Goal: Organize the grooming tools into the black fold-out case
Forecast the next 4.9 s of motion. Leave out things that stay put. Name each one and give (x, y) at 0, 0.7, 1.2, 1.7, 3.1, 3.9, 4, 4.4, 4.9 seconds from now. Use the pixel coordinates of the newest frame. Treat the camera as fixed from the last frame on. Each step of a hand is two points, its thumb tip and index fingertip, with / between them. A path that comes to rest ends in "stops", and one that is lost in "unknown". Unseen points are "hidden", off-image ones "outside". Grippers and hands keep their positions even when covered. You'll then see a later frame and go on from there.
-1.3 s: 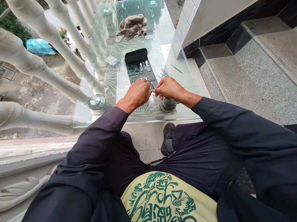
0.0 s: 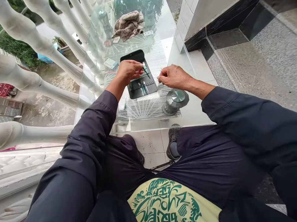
slim green-handled grooming tool: (146, 72) (146, 75) (146, 77) (147, 80) hidden hidden hidden hidden hidden
left hand: (145, 67)/(141, 66) (145, 71)/(143, 72) (147, 75)/(143, 72) (146, 78)/(145, 76) (139, 98)/(139, 98) (136, 98)/(138, 100) stops
right hand: (156, 81)/(158, 81) (156, 82)/(155, 83) (154, 83)/(154, 83) (150, 97)/(150, 89) (156, 95)/(142, 85) (162, 77)/(162, 76) (160, 80)/(161, 79) (155, 83)/(159, 77) (149, 83)/(151, 76)

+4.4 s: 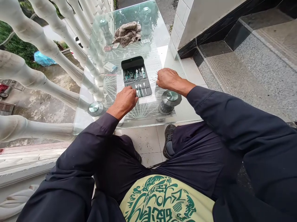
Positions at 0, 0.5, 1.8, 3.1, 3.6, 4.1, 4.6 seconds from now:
slim green-handled grooming tool: hidden (152, 79) (145, 87) stops
left hand: (135, 98)/(136, 100) (136, 98)/(136, 100) (147, 83)/(143, 82) (142, 96)/(140, 97) (144, 98)/(140, 96) (143, 97)/(138, 96) (141, 94)/(136, 97)
right hand: (152, 85)/(156, 79) (147, 85)/(148, 79) (147, 94)/(147, 96) (150, 98)/(148, 102) (145, 96)/(150, 93) (143, 96)/(151, 93) (171, 67)/(173, 69)

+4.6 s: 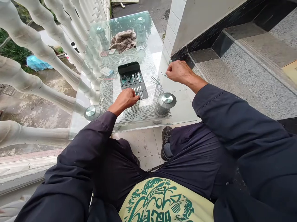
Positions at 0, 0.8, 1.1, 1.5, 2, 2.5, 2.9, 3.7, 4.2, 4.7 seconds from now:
slim metal grooming tool: hidden hidden hidden hidden hidden (148, 82) (145, 95) (145, 95) (144, 96) (141, 93)
left hand: (137, 98)/(133, 100) (137, 97)/(133, 101) (137, 97)/(133, 101) (137, 97)/(134, 102) (137, 97)/(134, 102) (138, 97)/(135, 102) (138, 98)/(136, 102) (139, 98)/(137, 102) (146, 103)/(141, 100) (145, 102)/(141, 100)
right hand: (165, 72)/(167, 74) (167, 78)/(167, 79) (155, 83)/(155, 82) (153, 83)/(154, 81) (147, 88)/(153, 81) (153, 88)/(153, 87) (143, 102)/(148, 96) (141, 101)/(147, 93) (144, 100)/(148, 94) (146, 97)/(149, 97)

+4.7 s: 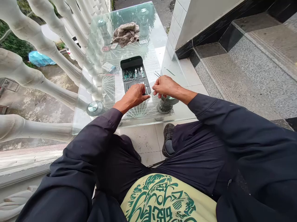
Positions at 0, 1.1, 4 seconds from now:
left hand: (147, 98)/(143, 96) (128, 85)/(125, 89) (129, 97)/(133, 100)
right hand: (149, 93)/(152, 93) (150, 99)/(145, 97) unknown

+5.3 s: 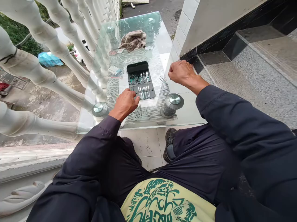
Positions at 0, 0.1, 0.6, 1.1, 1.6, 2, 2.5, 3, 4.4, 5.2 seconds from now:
thin dark grooming pick: hidden hidden hidden (158, 68) (150, 84) (149, 84) (149, 85) (150, 88) (149, 95) (150, 97)
left hand: (137, 97)/(137, 100) (137, 94)/(136, 96) (137, 79)/(136, 82) (139, 91)/(139, 91) (142, 94)/(141, 94) (143, 101)/(143, 99) (143, 100)/(143, 99) (143, 100)/(142, 98) (144, 100)/(143, 99) (143, 101)/(142, 101)
right hand: (168, 72)/(169, 72) (164, 77)/(167, 75) (156, 80)/(160, 76) (150, 72)/(156, 72) (143, 81)/(147, 77) (144, 84)/(148, 78) (145, 82)/(148, 82) (147, 84)/(149, 79) (155, 104)/(144, 98) (157, 104)/(151, 106)

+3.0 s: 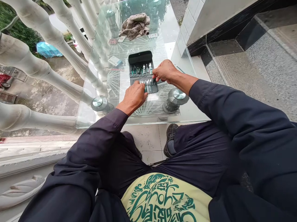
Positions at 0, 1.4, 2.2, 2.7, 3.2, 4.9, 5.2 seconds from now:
thin dark grooming pick: (153, 81) (150, 89) (152, 91) (155, 91) (156, 89) stops
right hand: (149, 76)/(152, 71) (157, 98)/(146, 92) (159, 99)/(153, 101) (160, 94)/(157, 95) (161, 94)/(157, 94) (158, 95)/(157, 93) unknown

